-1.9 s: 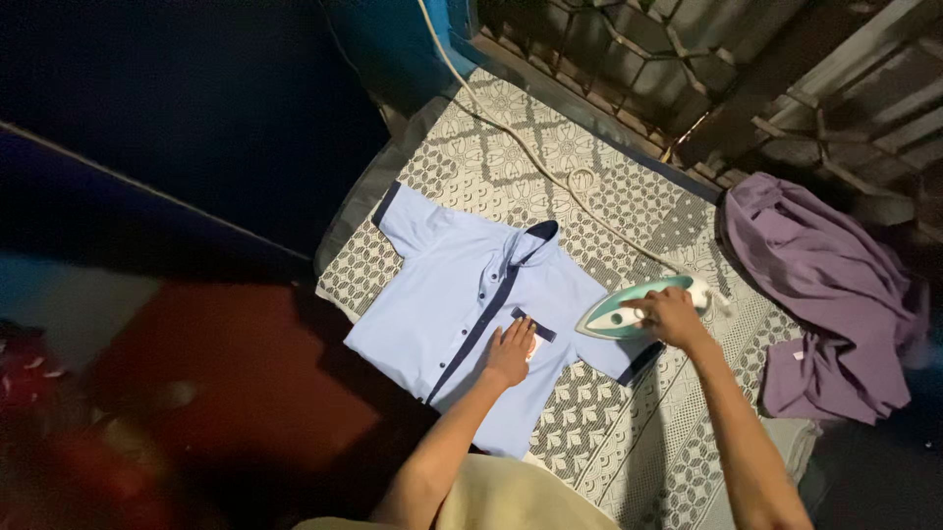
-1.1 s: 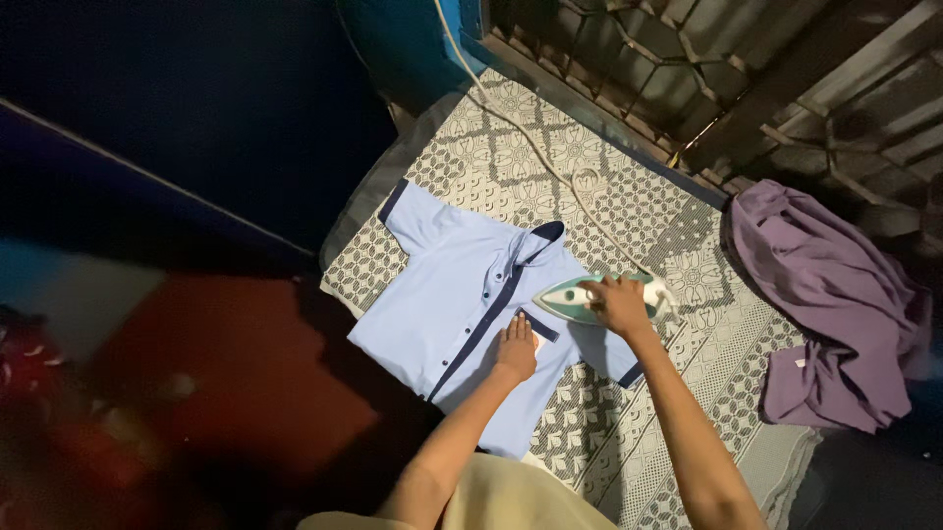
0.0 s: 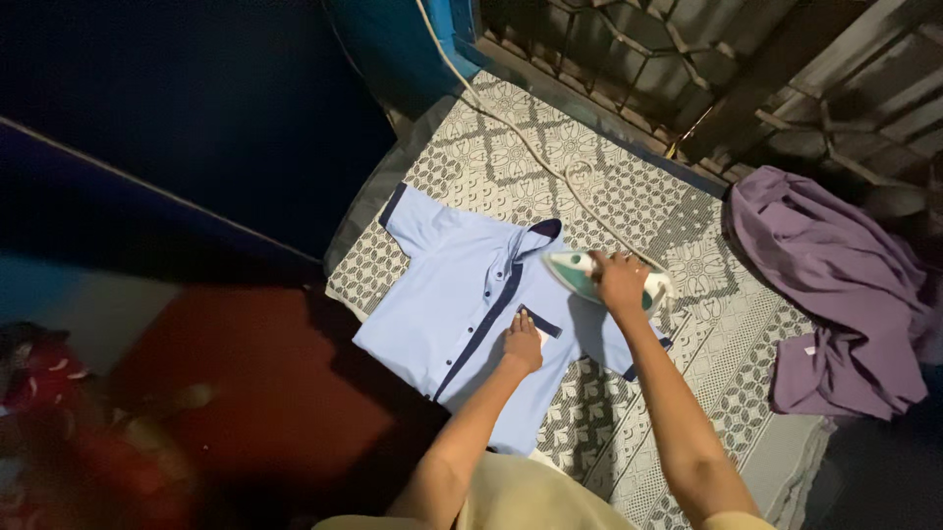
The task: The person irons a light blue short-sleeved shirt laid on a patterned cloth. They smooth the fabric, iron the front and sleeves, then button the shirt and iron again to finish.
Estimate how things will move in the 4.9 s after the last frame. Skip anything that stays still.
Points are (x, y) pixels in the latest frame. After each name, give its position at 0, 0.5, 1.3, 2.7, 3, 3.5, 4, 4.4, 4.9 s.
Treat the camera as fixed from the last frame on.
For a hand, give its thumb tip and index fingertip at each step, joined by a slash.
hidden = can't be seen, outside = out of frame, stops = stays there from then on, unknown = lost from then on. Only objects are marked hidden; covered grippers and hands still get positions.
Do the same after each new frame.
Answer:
teal and white iron: (601, 280) (614, 296) (637, 325) (602, 283) (593, 266) (645, 305) (657, 242) (710, 199) (723, 229)
right hand: (594, 273)/(591, 254) (605, 301)/(600, 276) (650, 346)/(626, 342) (589, 298)/(578, 275) (581, 266)/(581, 243) (650, 321)/(627, 310) (684, 244)/(676, 228) (732, 205)/(750, 188) (740, 247)/(760, 238)

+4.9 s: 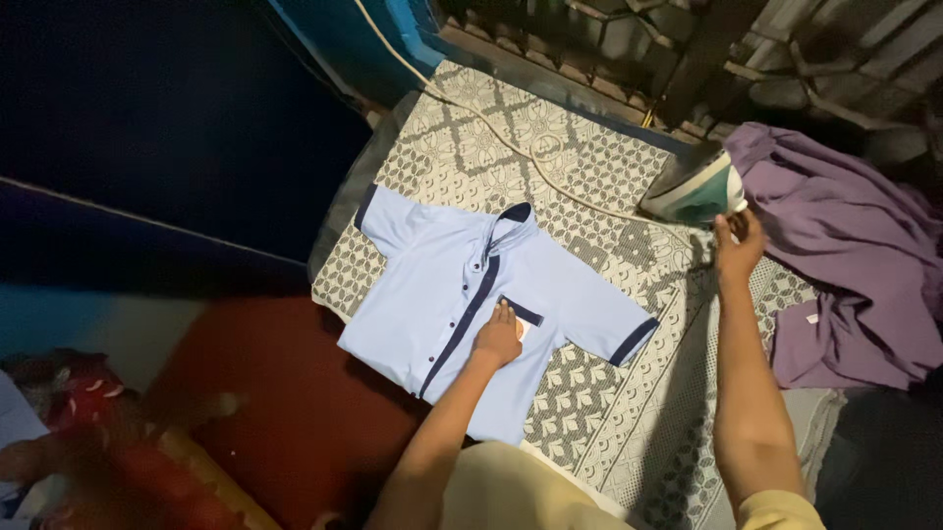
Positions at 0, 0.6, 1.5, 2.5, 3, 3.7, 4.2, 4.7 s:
teal and white iron: (701, 191) (690, 173) (690, 173) (690, 173) (684, 169) (562, 199) (515, 241) (509, 241)
light blue short-sleeved shirt: (469, 309) (468, 303) (533, 335) stops
left hand: (517, 341)/(509, 307) (398, 267)/(358, 257) (483, 316)/(463, 318) (468, 224)/(456, 220) (463, 219)/(460, 217) (461, 222)/(464, 216) (463, 219)/(462, 210) (463, 232)/(459, 217)
right hand: (716, 209)/(737, 197) (562, 271)/(590, 265) (699, 341)/(730, 339) (627, 237)/(651, 231) (699, 193)/(728, 167) (571, 214)/(545, 200) (519, 263)/(496, 246) (508, 257)/(489, 240)

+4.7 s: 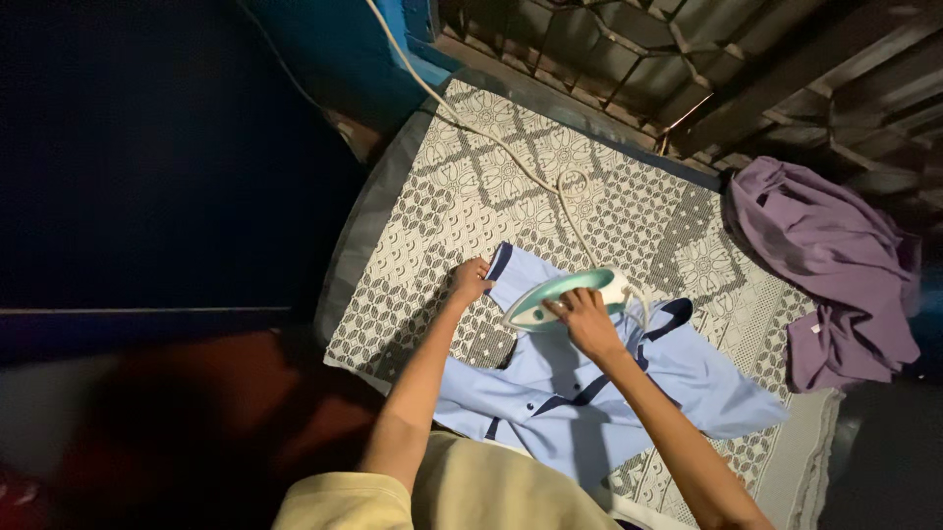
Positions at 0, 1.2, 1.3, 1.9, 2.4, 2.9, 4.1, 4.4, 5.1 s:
teal and white iron: (566, 299) (547, 259) (551, 254) (545, 257) (548, 270) (692, 207) (738, 245) stops
light blue short-sleeved shirt: (582, 383) (587, 379) (587, 379) (587, 379) (587, 379) (587, 379) (575, 376) (547, 320) (510, 258)
left hand: (499, 283)/(492, 266) (481, 258)/(482, 259) (482, 259)/(480, 261) (483, 258)/(478, 263) (480, 260)/(477, 264) (472, 262)/(475, 261) (487, 255)/(488, 253) (425, 148)/(419, 148) (430, 319)/(398, 294)
right hand: (570, 318)/(546, 301) (546, 280)/(523, 263) (552, 272)/(529, 258) (549, 285)/(529, 267) (559, 295)/(539, 271) (717, 223)/(735, 205) (703, 366)/(716, 357) (721, 260)/(729, 239) (584, 367)/(605, 370)

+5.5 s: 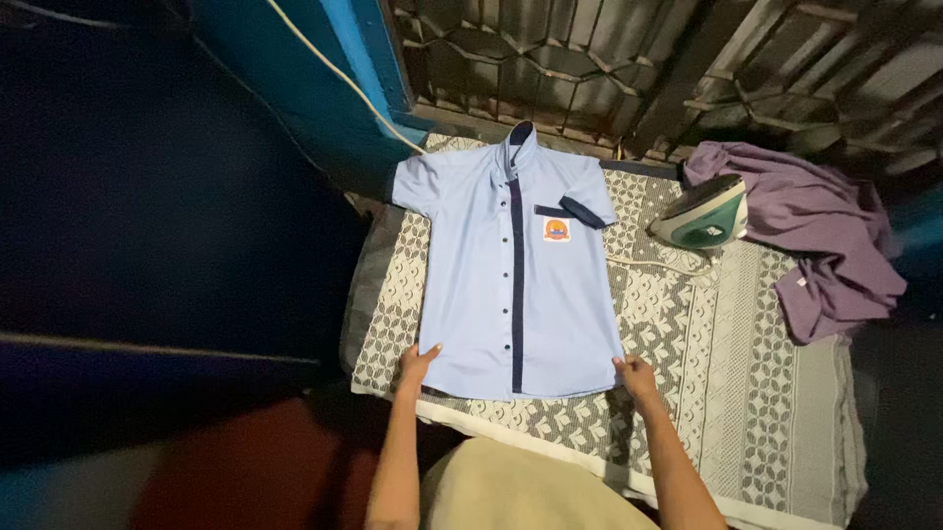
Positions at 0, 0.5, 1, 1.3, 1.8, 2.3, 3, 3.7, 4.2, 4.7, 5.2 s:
light blue short-sleeved shirt: (516, 272) (524, 334) (530, 337) (526, 310) (525, 308) (523, 308) (523, 310) (522, 314) stops
left hand: (445, 346)/(439, 346) (456, 418)/(452, 409) (497, 310)/(492, 304) (523, 240)/(505, 231) (525, 220)/(510, 228) (503, 204)/(498, 207) (504, 260)/(508, 253) (514, 264)/(511, 262) stops
right hand: (611, 352)/(616, 363) (621, 424)/(633, 434) (602, 345)/(615, 347) (553, 255)/(551, 234) (545, 215)/(543, 208) (539, 232)/(541, 225) (515, 257)/(527, 250) (523, 265)/(527, 266) (522, 267)/(523, 268) stops

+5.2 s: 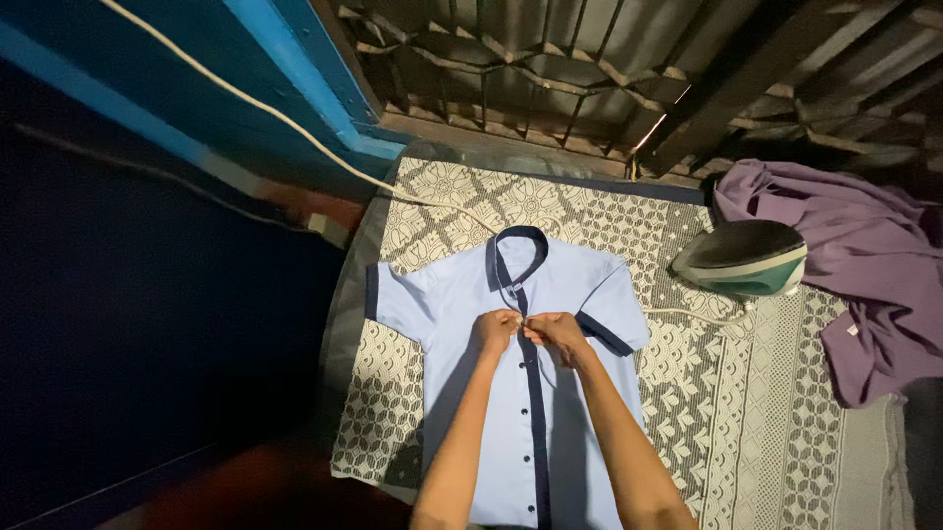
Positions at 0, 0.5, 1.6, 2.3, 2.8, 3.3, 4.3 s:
light blue short-sleeved shirt: (530, 377) (537, 379) (537, 379) (536, 384) (535, 390) (536, 391) (538, 399)
left hand: (520, 315)/(522, 312) (527, 315)/(518, 314) (520, 314)/(513, 315) (524, 322)/(523, 333) (526, 329)/(521, 340) (524, 332)/(521, 334) (524, 380)/(520, 363)
right hand: (530, 321)/(527, 323) (524, 324)/(527, 324) (525, 319)/(528, 320) (527, 332)/(532, 328) (529, 339)/(535, 331) (538, 329)/(533, 331) (551, 413)/(558, 405)

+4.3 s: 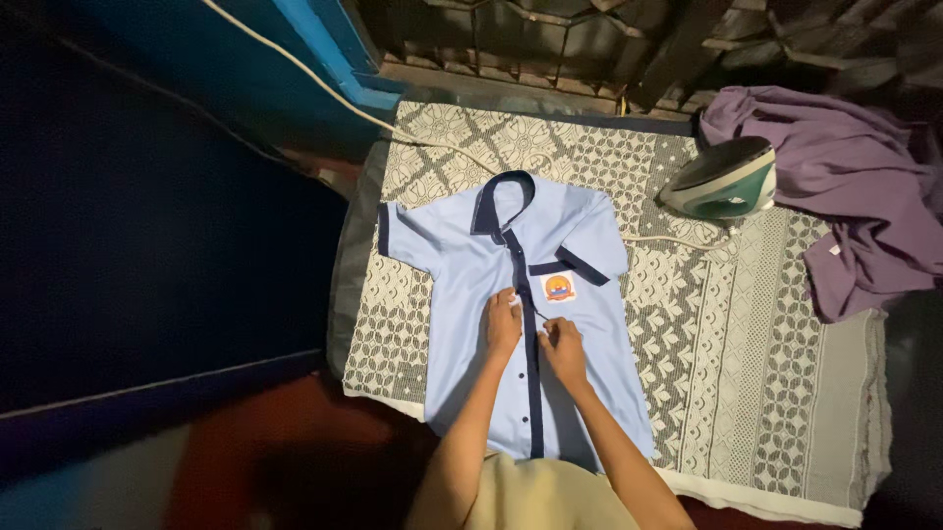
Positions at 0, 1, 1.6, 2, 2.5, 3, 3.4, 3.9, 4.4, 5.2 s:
left hand: (516, 304)/(512, 289) (517, 288)/(515, 286) (524, 293)/(522, 292) (525, 300)/(523, 297) (528, 290)/(523, 290) stops
right hand: (540, 332)/(548, 325) (528, 287)/(536, 287) (533, 299)/(537, 297) (540, 303)/(537, 298) (531, 297)/(534, 297) (529, 295)/(524, 293) (536, 292)/(525, 295) (528, 294)/(524, 291) (523, 294)/(531, 295) (524, 298)/(535, 296)

